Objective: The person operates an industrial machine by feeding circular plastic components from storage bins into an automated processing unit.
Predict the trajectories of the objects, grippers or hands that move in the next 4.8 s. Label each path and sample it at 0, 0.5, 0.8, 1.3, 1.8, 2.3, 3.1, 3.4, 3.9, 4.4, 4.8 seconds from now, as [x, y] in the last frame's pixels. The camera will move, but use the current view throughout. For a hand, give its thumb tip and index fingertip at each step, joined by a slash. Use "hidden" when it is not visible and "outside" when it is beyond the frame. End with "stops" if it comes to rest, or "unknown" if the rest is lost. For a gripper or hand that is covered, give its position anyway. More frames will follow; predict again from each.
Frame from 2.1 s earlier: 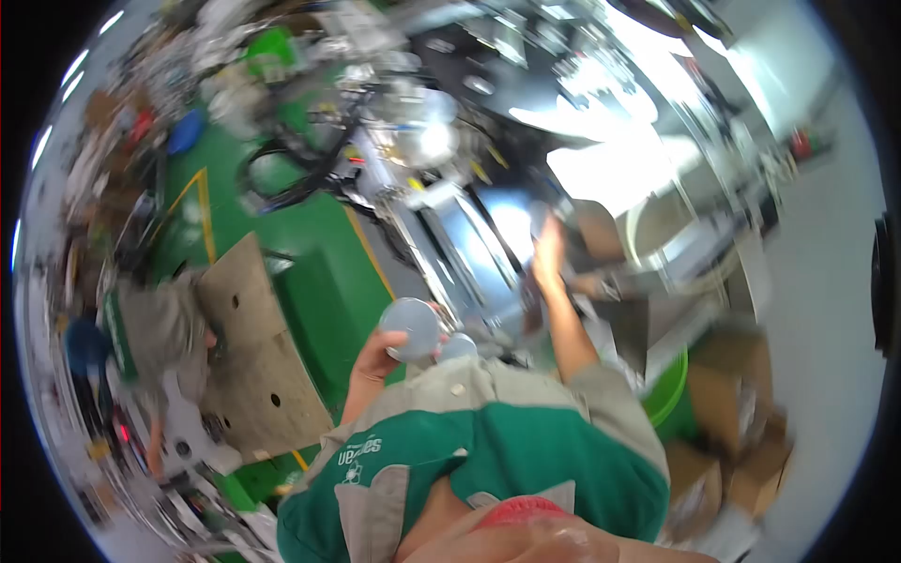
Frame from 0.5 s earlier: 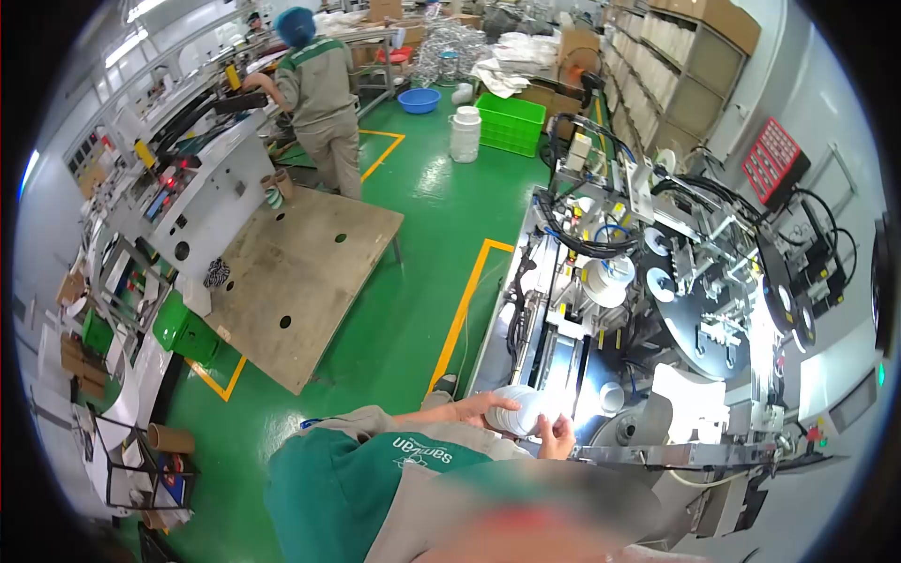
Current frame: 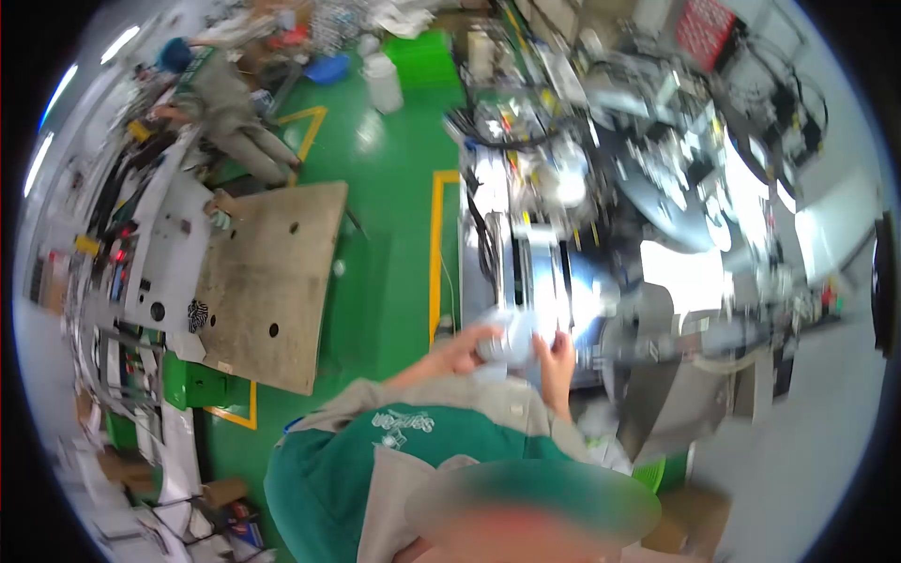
stack of white plastic discs: [507, 338] [505, 338] [510, 334] [506, 331] [496, 317] [526, 322] [522, 325] [517, 329] [518, 325] [514, 327] [513, 331]
white plastic disc: hidden [549, 341] [570, 344] [543, 333] [601, 296] stops
left hand: [501, 331]/[510, 321] [498, 333]/[509, 328] [500, 328]/[509, 322] [501, 326]/[510, 321] [487, 312]/[495, 305] [508, 316]/[518, 310] [501, 316]/[507, 310] [509, 319]/[513, 310] [491, 304]/[507, 299] stops
right hand: [536, 337]/[546, 332] [557, 345]/[559, 346] [574, 348]/[590, 340] [552, 339]/[554, 339] [613, 300]/[623, 305] [562, 327]/[564, 324] [563, 338]/[563, 332] [538, 341]/[544, 333] [546, 340]/[552, 330] [546, 339]/[547, 328] [543, 339]/[544, 329]

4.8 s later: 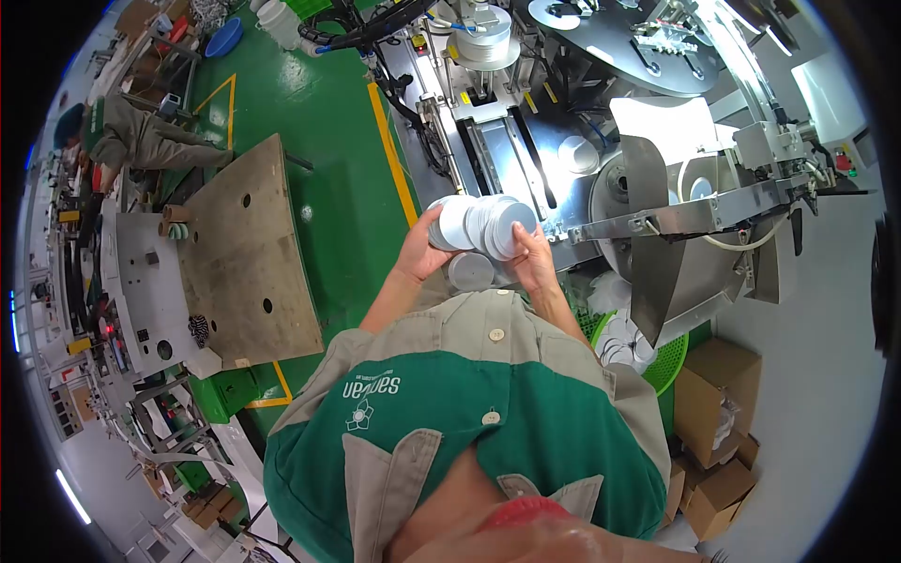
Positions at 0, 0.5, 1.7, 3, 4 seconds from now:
stack of white plastic discs: [480, 225] [479, 223] [477, 215] [485, 175] [520, 194]
left hand: [443, 204]/[466, 199] [430, 202]/[461, 198] [452, 217]/[453, 196] [474, 171]/[475, 163] [499, 191]/[504, 180]
right hand: [517, 225]/[517, 212] [519, 225]/[518, 210] [541, 226]/[543, 212] [570, 193]/[580, 192] [554, 201]/[557, 195]

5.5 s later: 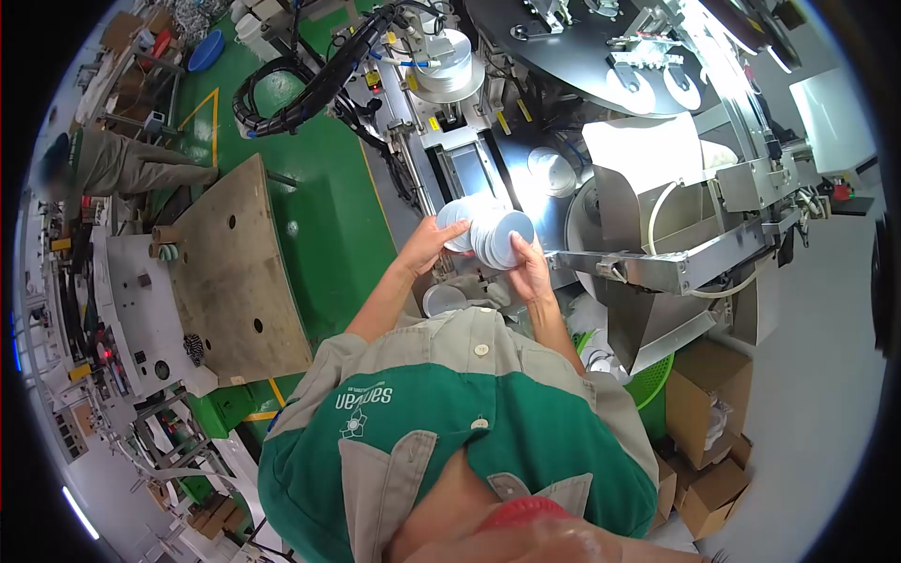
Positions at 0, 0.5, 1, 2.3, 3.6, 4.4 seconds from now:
stack of white plastic discs: [484, 231] [464, 213] [486, 232] [462, 318] [521, 353] [500, 336]
left hand: [467, 221]/[474, 219] [457, 216]/[466, 207] [450, 213]/[472, 217] [466, 291]/[483, 286] [522, 342]/[536, 344] [497, 345]/[485, 330]
right hand: [516, 235]/[514, 219] [554, 215]/[551, 204] [510, 232]/[510, 215] [468, 323]/[476, 293] [506, 355]/[527, 348] [508, 335]/[516, 325]

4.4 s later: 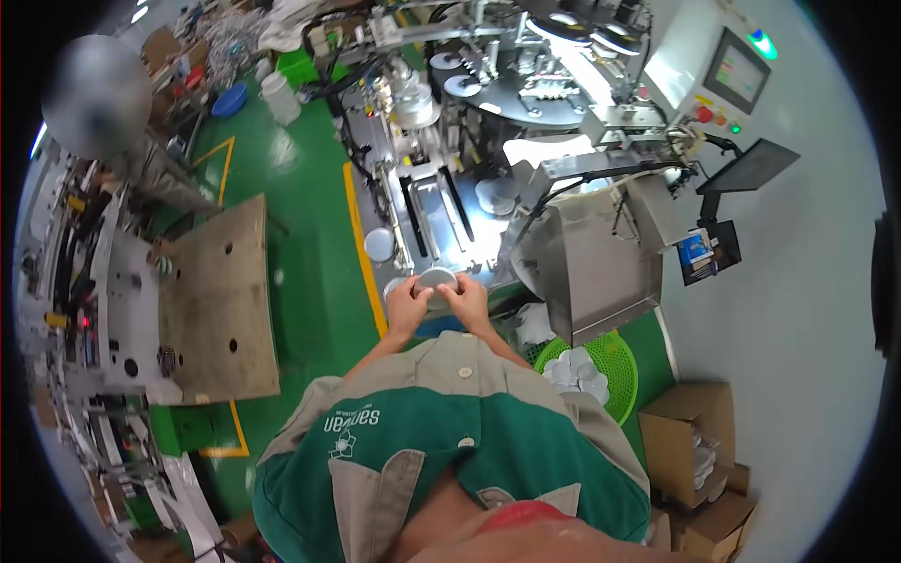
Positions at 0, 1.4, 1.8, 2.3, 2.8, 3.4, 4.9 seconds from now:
stack of white plastic discs: [435, 287] [388, 284] [370, 303] [352, 245] [296, 262] [290, 260] [284, 261]
left hand: [431, 291]/[422, 279] [368, 271]/[378, 267] [350, 289]/[357, 289] [335, 230]/[341, 234] [280, 251]/[284, 253] [273, 251]/[280, 254] [268, 252]/[276, 259]
right hand: [442, 287]/[450, 284] [734, 128]/[737, 114] [724, 105]/[738, 86] [534, 80]/[533, 71] [426, 96]/[429, 91] [429, 84]/[428, 80] [433, 70]/[431, 70]

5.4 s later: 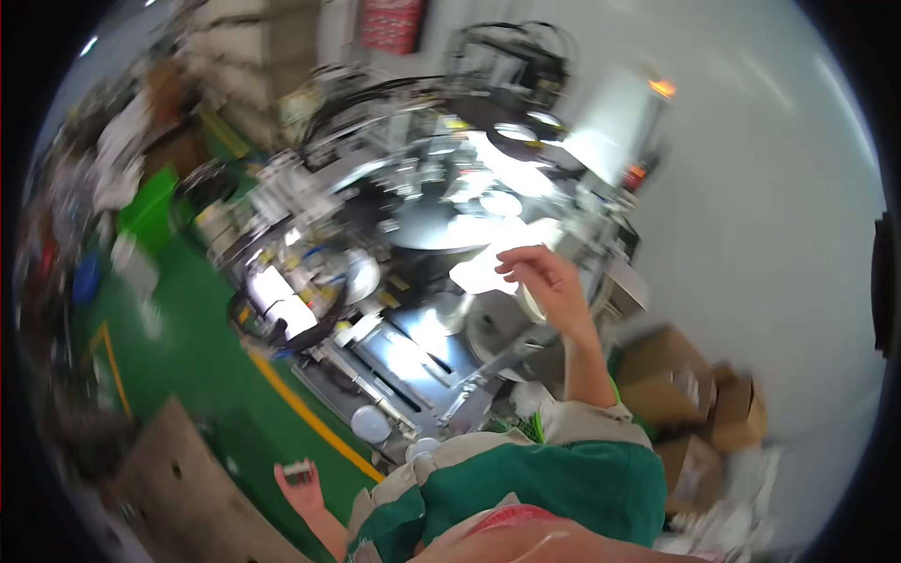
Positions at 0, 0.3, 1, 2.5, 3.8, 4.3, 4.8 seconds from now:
stack of white plastic discs: [297, 470] [352, 456] [386, 453] hidden hidden [370, 454] [429, 406]
left hand: [275, 471]/[280, 464] [330, 456]/[331, 449] [369, 457]/[363, 449] unknown
right hand: [520, 263]/[508, 251] [670, 182]/[671, 165] [641, 159]/[648, 149] [581, 416]/[580, 424] [547, 397]/[549, 412] [558, 415]/[556, 429] [576, 371]/[559, 370]

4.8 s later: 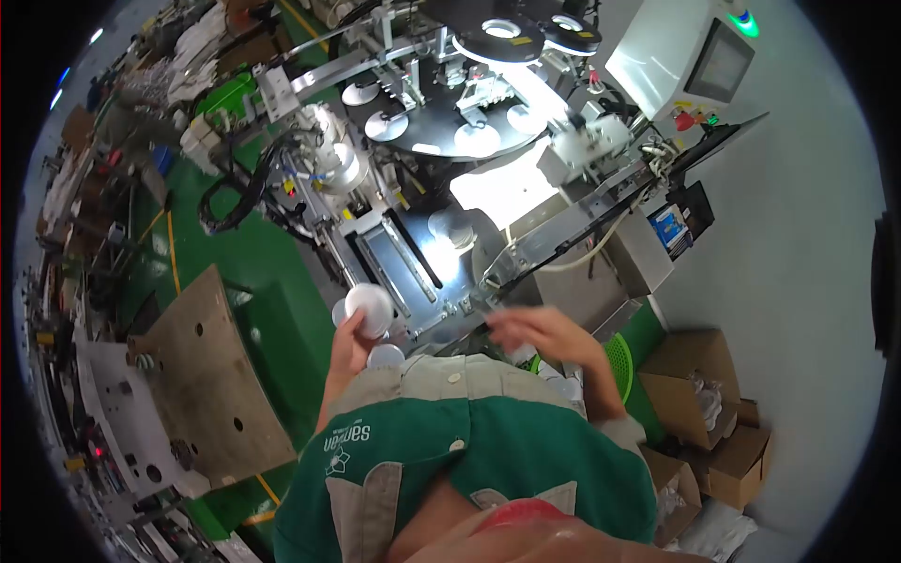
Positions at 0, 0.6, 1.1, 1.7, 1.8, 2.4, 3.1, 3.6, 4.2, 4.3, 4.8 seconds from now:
stack of white plastic discs: [369, 310] [399, 311] [408, 301] [491, 359] [505, 362] [544, 397] [554, 400] [550, 407] [565, 437] [567, 434] [547, 421]
left hand: [359, 310]/[368, 298] [368, 316]/[392, 302] [393, 322]/[388, 312] [492, 334]/[496, 341] [503, 342]/[511, 346] [531, 382]/[537, 375] [550, 410]/[547, 398] [547, 415]/[541, 406] [565, 436]/[563, 427] [566, 432]/[564, 424] [543, 415]/[547, 413]
right hand: [509, 329]/[493, 319] [413, 302]/[413, 286] [431, 294]/[433, 281] [489, 362]/[492, 347] [506, 368]/[512, 355] [550, 406]/[552, 396] [560, 405]/[565, 389] [557, 410]/[559, 398] [575, 433]/[567, 425] [578, 432]/[571, 423] [592, 402]/[587, 399]

